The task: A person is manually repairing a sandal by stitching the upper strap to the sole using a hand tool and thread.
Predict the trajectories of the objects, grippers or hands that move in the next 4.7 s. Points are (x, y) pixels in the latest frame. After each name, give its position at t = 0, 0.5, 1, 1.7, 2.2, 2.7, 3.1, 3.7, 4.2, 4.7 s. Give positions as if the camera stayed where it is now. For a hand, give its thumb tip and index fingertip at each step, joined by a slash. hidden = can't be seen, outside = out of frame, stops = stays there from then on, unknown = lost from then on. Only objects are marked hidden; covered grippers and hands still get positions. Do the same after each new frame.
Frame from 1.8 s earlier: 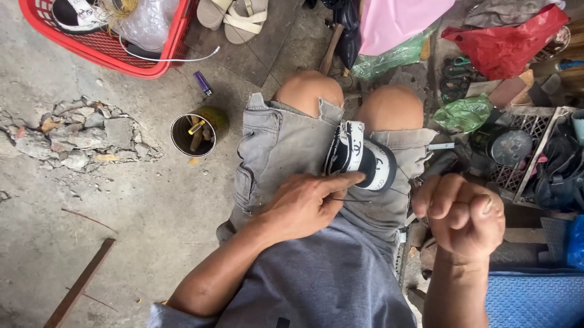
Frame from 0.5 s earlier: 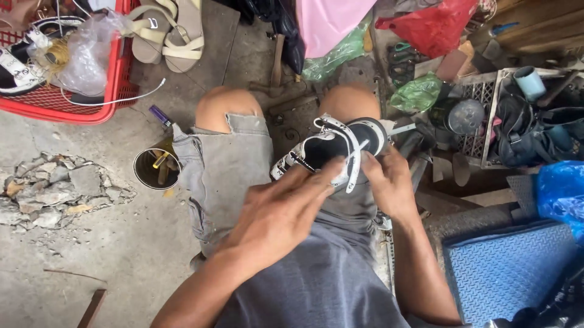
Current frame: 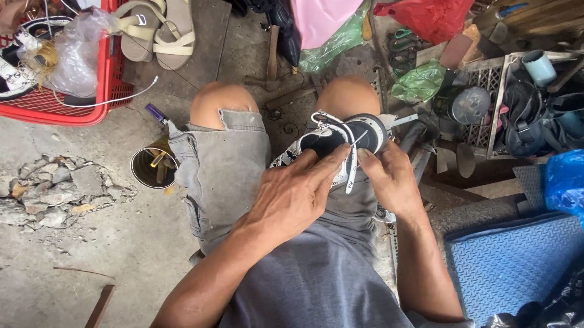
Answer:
black and white sandal: (332, 146) (333, 147) (303, 151) (307, 146) (272, 190) (287, 194) (290, 177) (290, 168) (295, 167) (286, 169)
stitching awl: (352, 143) (354, 141) (294, 135) (308, 121) (228, 169) hidden hidden hidden (283, 146) (258, 160)
dark thread: hidden hidden hidden hidden hidden (308, 178) (348, 195) (335, 151) (315, 186) (281, 155)
left hand: (331, 175)/(346, 144) (333, 175)/(347, 143) (267, 147)/(294, 131) (284, 129)/(317, 121) (222, 176)/(233, 169) (263, 179)/(259, 174) (282, 159)/(276, 160) (287, 176)/(279, 153) (301, 163)/(289, 143) (290, 174)/(245, 149)
right hand: (362, 150)/(356, 150) (363, 150)/(356, 143) (301, 162)/(328, 152) (297, 153)/(324, 143) (398, 189)/(384, 209) (307, 190)/(299, 151) (405, 216)/(394, 214) (368, 169)/(363, 155) (335, 170)/(316, 117) (319, 173)/(284, 139)

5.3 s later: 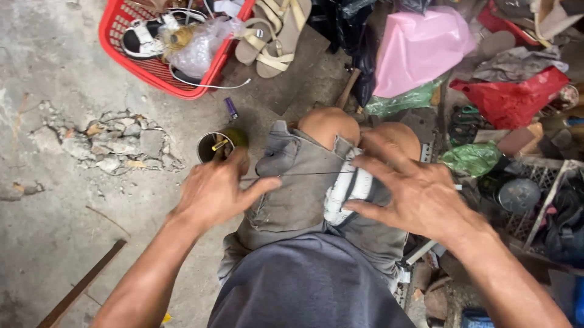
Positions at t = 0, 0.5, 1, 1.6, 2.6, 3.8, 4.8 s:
black and white sandal: (348, 188) (360, 189) (360, 189) (367, 191) (372, 198) (368, 190) (364, 195)
stitching awl: (255, 179) (290, 173) (322, 170) hidden (378, 172) (360, 186) (310, 151)
dark thread: (310, 174) (326, 170) (345, 170) hidden (399, 175) (414, 184) hidden
left hand: (277, 183)/(241, 175) (319, 186)/(282, 168) (326, 175)/(332, 171) (346, 175)/(359, 180) (364, 174)/(364, 174) (360, 191)/(357, 178) (300, 173)/(312, 157)
right hand: (350, 211)/(352, 160) (423, 195)/(407, 191) (435, 231)/(437, 202) (375, 192)/(394, 152) (377, 199)/(391, 158) (542, 230)/(514, 257) (385, 212)/(397, 194)

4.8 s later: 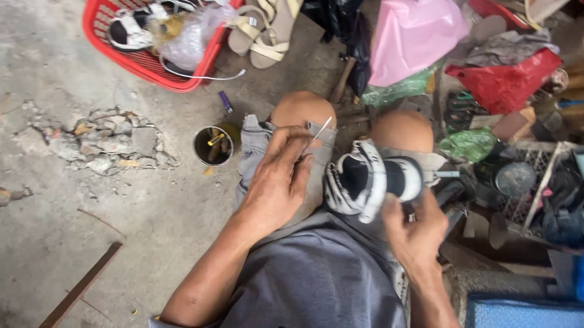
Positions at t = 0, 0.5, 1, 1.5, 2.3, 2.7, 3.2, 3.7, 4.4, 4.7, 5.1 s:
black and white sandal: (370, 182) (490, 239) (379, 190) (395, 190) (368, 184) (365, 179) (353, 170) (319, 223) (356, 186) (350, 183) (357, 180)
stitching awl: (315, 138) (275, 134) (380, 160) (402, 164) (364, 141) (364, 135) (329, 152) hidden hidden hidden (347, 141)
dark thread: hidden hidden (432, 127) (432, 127) (432, 127) (432, 127) (432, 127) (416, 130) (395, 136) (421, 159) (392, 140)
left hand: (306, 160)/(317, 144) (267, 161)/(272, 135) (356, 185)/(376, 167) (375, 195)/(394, 163) (340, 156)/(364, 143) (340, 145)/(370, 137) (323, 160)/(327, 148) (281, 188)/(284, 180) (359, 135)/(356, 139) (351, 139)/(348, 137) (354, 150)/(354, 141)
right hand: (391, 198)/(401, 180) (467, 174)/(469, 149) (401, 154)/(397, 169) (419, 173)/(406, 168) (372, 164)/(395, 170) (357, 163)/(384, 171) (333, 177)/(374, 159) (378, 229)/(364, 207) (390, 162)/(404, 128) (427, 179)/(413, 178) (386, 161)/(389, 138)

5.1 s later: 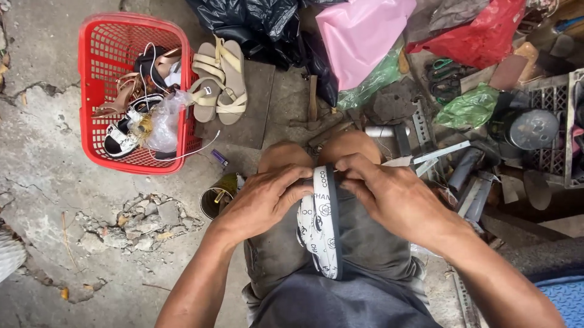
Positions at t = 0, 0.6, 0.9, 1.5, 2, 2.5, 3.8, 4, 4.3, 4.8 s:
black and white sandal: (320, 220) (321, 223) (321, 223) (322, 221) (327, 213) (325, 218) (322, 213) (315, 217) (331, 202) (329, 201)
stitching awl: (303, 183) (292, 184) (288, 186) (231, 209) (276, 189) (308, 181) (279, 197) (274, 200) (349, 208) (342, 219)
dark thread: (339, 172) (305, 180) (303, 180) (279, 188) (364, 164) (320, 175) (336, 173) (339, 173) (364, 203) (356, 206)
left hand: (310, 192)/(312, 178) (310, 195)/(286, 175) (310, 196)/(274, 181) (247, 211)/(224, 210) (299, 197)/(276, 190) (318, 181)/(319, 170) (235, 213)/(243, 220) (279, 189)/(279, 189) (361, 221)/(334, 208) (349, 212)/(326, 217)
right hand: (345, 190)/(339, 167) (354, 196)/(310, 174) (348, 216)/(309, 174) (349, 217)/(318, 168) (420, 160)/(404, 163) (331, 202)/(351, 151) (342, 194)/(372, 199) (371, 189)/(382, 208) (380, 171)/(400, 194) (545, 190)/(525, 235)

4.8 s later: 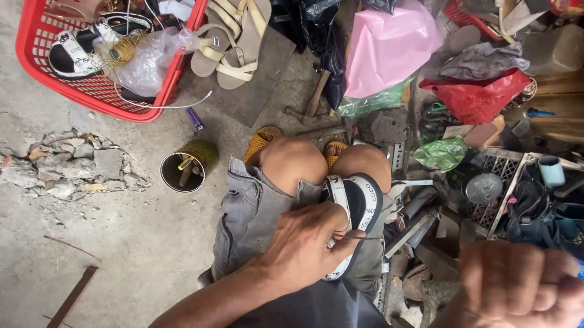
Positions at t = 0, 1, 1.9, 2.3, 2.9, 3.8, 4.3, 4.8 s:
black and white sandal: (353, 220) (345, 227) (343, 226) (345, 224) (326, 239) (311, 258) (334, 252) (334, 236)
stitching awl: (351, 238) (353, 210) (352, 204) (337, 201) (312, 198) (279, 216) (336, 201) (338, 187)
dark thread: (401, 242) (343, 168) (343, 168) (343, 168) (343, 168) (370, 302) (372, 204) (367, 186)
left hand: (359, 233)/(336, 232) (323, 240)/(346, 211) (318, 232)/(347, 202) (328, 214)/(357, 192) (305, 204)/(310, 198) (276, 226)/(284, 217) (332, 208)/(321, 208) (330, 189)/(335, 192)
right hand: (570, 275)/(540, 307) (365, 214)/(377, 230) (359, 220)/(372, 224) (350, 218)/(370, 223) (425, 214)/(415, 215) outside (389, 223)/(393, 209) (371, 214)/(376, 193)

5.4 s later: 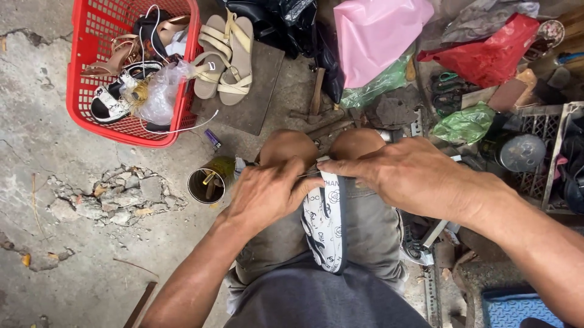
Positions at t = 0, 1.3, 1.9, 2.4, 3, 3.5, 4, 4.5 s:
black and white sandal: (325, 217) (330, 213) (330, 213) (337, 210) (331, 208) (331, 208) (332, 205) (342, 207)
stitching awl: (307, 175) (277, 171) (289, 198) (338, 158) (318, 181) (300, 201) (319, 203) (329, 215)
dark thread: (317, 170) (380, 173) (373, 170) (386, 167) (369, 150) (378, 161) (365, 182) (380, 195)
left hand: (319, 184)/(294, 177) (285, 182)/(288, 166) (293, 199)/(286, 212) (326, 171)/(327, 171) (266, 227)/(258, 227) (293, 195)/(291, 188) (328, 204)/(338, 185) (341, 210)/(349, 192)
right hand: (389, 174)/(326, 165) (468, 206)/(463, 180) (431, 164)/(412, 172) (447, 155)/(436, 165) (388, 176)/(388, 162) (396, 166)/(402, 192) (422, 163)/(402, 174) (420, 195)/(419, 216)

